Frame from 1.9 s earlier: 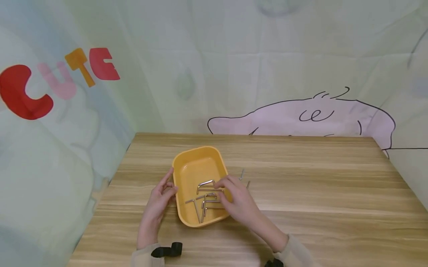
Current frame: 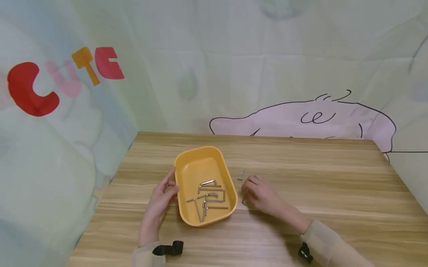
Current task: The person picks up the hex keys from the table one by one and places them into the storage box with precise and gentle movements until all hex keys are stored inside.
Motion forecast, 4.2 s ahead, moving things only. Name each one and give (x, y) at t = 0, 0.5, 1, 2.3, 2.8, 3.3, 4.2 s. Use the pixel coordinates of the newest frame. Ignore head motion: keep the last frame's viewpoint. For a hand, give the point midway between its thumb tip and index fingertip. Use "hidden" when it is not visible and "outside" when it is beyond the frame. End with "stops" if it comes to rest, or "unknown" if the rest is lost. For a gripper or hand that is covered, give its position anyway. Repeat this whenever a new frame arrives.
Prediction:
long silver hex key: (243, 200) (243, 200) (246, 200) (245, 189) (246, 190) (246, 189) (246, 176)
right hand: (237, 191) (236, 192) (237, 191) (241, 189) (242, 190) (243, 188) (239, 180)

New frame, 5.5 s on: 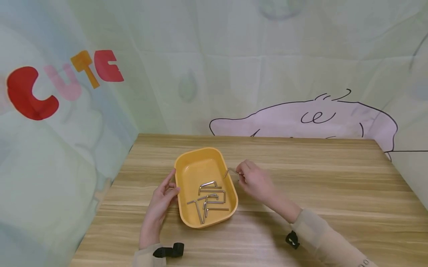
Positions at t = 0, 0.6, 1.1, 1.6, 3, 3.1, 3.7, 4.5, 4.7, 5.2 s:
long silver hex key: (235, 171) (222, 173) (213, 178) (205, 184) (200, 183) (201, 183) (205, 180) stops
right hand: (231, 173) (222, 174) (213, 179) (207, 184) (197, 180) (197, 179) (202, 174) (210, 175) (211, 176) (214, 176)

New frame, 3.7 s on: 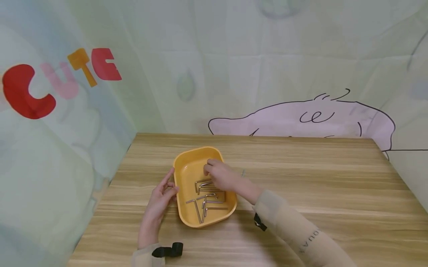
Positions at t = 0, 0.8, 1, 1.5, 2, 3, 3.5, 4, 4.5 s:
right hand: (202, 174) (209, 175) (210, 176) (214, 176) (217, 175) (232, 177) stops

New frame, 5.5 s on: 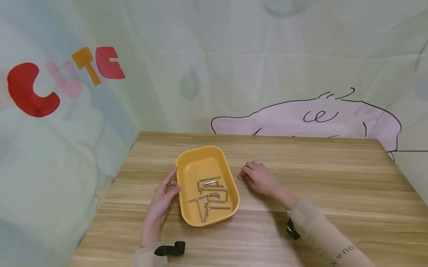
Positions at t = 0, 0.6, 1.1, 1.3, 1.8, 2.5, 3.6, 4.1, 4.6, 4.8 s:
short silver hex key: (241, 177) (241, 177) (242, 176) (242, 176) (239, 175) (239, 172) (222, 176) (216, 181) (208, 185) (206, 186)
right hand: (235, 175) (236, 175) (236, 175) (236, 175) (234, 173) (234, 170) (219, 174) (215, 183) (206, 187) (205, 188)

